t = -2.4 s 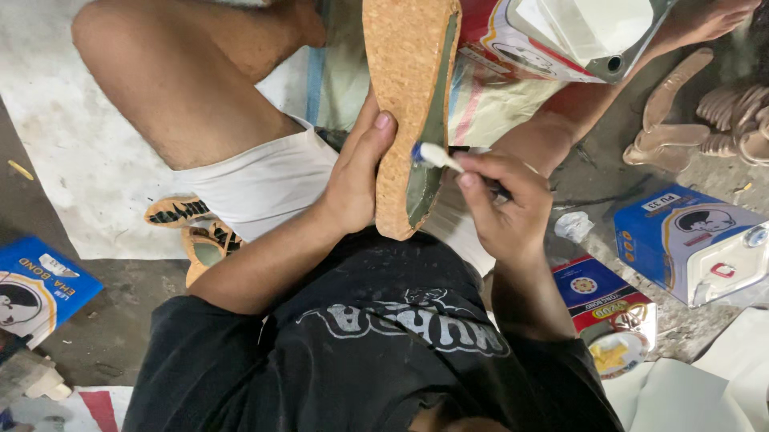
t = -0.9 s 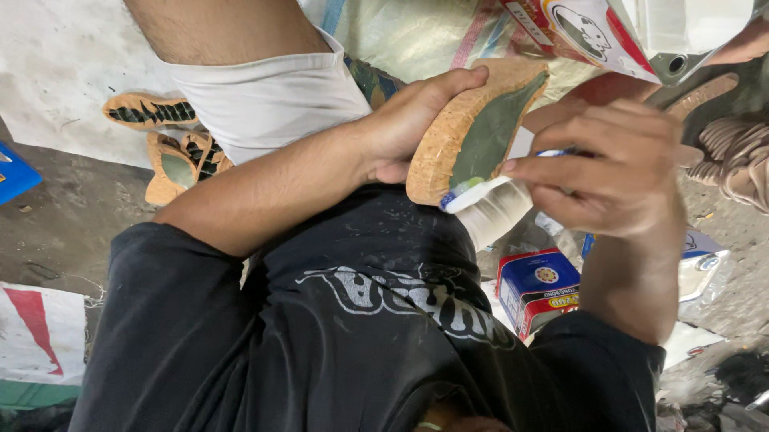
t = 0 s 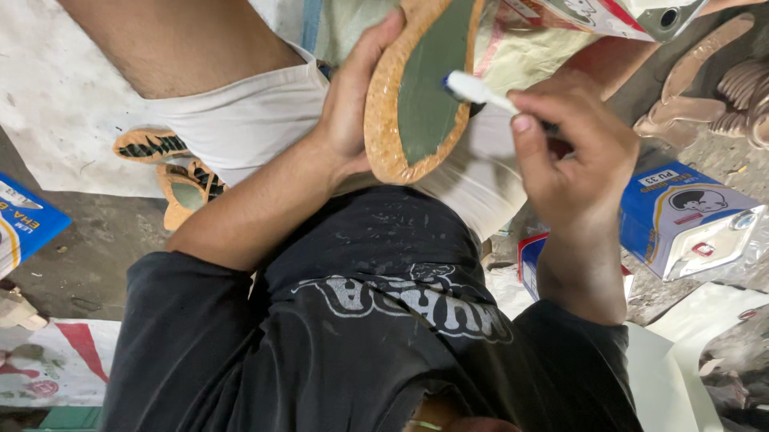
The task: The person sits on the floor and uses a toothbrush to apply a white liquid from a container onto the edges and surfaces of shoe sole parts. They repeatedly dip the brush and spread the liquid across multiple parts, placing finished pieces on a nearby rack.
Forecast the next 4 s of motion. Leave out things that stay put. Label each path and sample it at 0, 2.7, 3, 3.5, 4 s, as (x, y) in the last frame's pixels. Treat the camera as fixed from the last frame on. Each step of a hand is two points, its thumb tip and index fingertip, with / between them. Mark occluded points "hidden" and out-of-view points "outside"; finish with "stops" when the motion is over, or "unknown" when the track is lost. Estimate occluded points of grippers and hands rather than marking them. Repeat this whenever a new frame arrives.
white and blue toothbrush: (499, 102) (545, 44) (513, 54) (514, 83) (534, 100)
cork wedge sole with green center: (154, 146) (154, 146) (172, 141) (150, 138) (209, 183)
left hand: (387, 23)/(453, 37) (145, 131)/(137, 127) (217, 136)/(207, 132) (198, 120)/(143, 118) (213, 122)/(236, 151)
right hand: (522, 111)/(523, 100) (515, 60)/(517, 64) (493, 66)/(493, 72) (504, 72)/(514, 56) (529, 110)/(537, 99)

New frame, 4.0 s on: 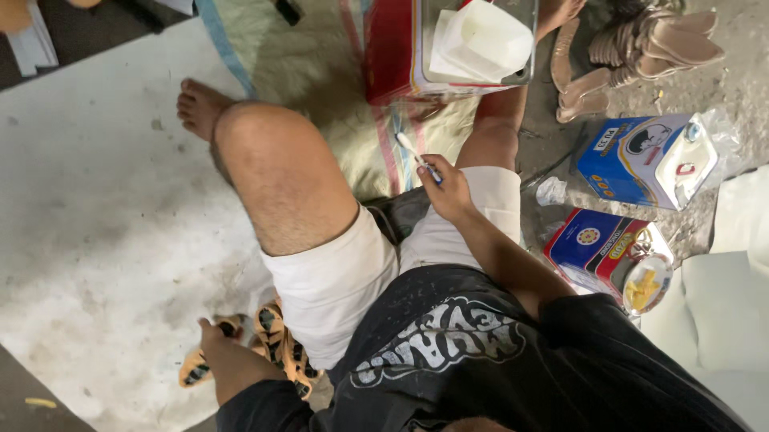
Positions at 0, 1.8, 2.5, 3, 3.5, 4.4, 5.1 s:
white and blue toothbrush: (419, 160) hidden (444, 166) (433, 183) (439, 180) (437, 185) (510, 60)
cork wedge sole with green center: (210, 348) (418, 194) (425, 184) (418, 190) (415, 199) (401, 192) (373, 176)
left hand: (191, 298)/(219, 312) (345, 191)/(383, 195) (399, 225)/(398, 205) (399, 217)/(397, 213) (397, 209)/(407, 200) (390, 198)/(403, 199) (341, 164)/(359, 153)
right hand: (420, 168)/(422, 158) (507, 36)/(504, 28) (456, 175)/(452, 160) (445, 177)/(446, 168) (448, 171)/(451, 164) (447, 177)/(448, 170) (498, 60)/(501, 56)

